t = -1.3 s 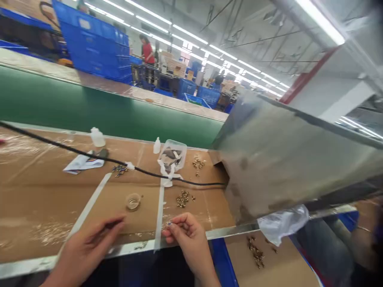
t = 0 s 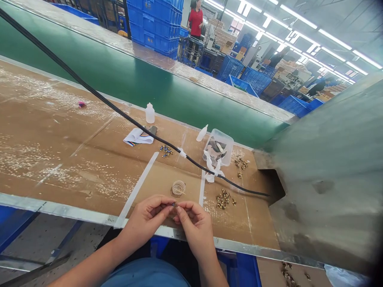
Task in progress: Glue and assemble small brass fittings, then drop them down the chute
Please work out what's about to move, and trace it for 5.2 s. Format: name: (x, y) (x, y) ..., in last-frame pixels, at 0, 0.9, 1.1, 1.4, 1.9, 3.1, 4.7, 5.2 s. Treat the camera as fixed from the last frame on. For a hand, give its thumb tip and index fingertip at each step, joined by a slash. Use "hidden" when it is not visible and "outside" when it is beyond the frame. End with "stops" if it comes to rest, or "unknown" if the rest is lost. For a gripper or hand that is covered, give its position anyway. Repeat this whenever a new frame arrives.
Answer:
small blue insert: (174, 205) (172, 206) (170, 198) (168, 196) (169, 197) (168, 200) hidden (175, 207)
small brass cap: hidden hidden hidden hidden hidden hidden (218, 202) (211, 206)
thin glue applicator stick: (180, 191) (180, 191) (180, 191) (181, 190) (184, 190) (177, 200) (182, 188) (182, 188)
left hand: (171, 207)/(176, 204) (172, 209)/(176, 206) (168, 200)/(173, 197) (166, 199)/(171, 195) (166, 200)/(170, 198) (166, 201)/(171, 199) unknown
right hand: (178, 208)/(176, 207) (180, 207)/(174, 205) (189, 201)/(188, 197) (187, 194)/(183, 193) (192, 192)/(190, 196) (190, 204)/(186, 208) (223, 206)/(218, 201) (216, 210)/(211, 206)

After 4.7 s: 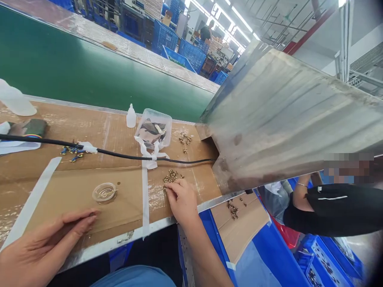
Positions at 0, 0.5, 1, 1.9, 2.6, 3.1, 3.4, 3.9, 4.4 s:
small blue insert: hidden (104, 221) (105, 224) (103, 229) (107, 229) (109, 233) (110, 234) (112, 235) (113, 236)
small brass cap: (165, 187) (157, 196) (146, 200) (107, 226) (112, 228) (112, 229) (112, 231) (114, 232) (115, 233)
right hand: (170, 189)/(165, 187) (163, 197)/(157, 195) (151, 203)/(145, 202) (106, 230)/(111, 227) (114, 230)/(116, 231) (111, 231)/(116, 235) (111, 234)/(117, 238) (114, 236)/(118, 239) (115, 235)/(121, 240)

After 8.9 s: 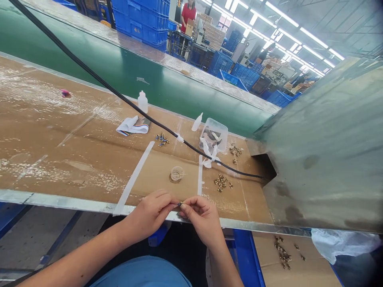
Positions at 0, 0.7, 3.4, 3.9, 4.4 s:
left hand: (174, 204)/(178, 208) (175, 203)/(179, 207) (158, 180)/(163, 181) (159, 180)/(164, 180) (165, 186)/(168, 185)

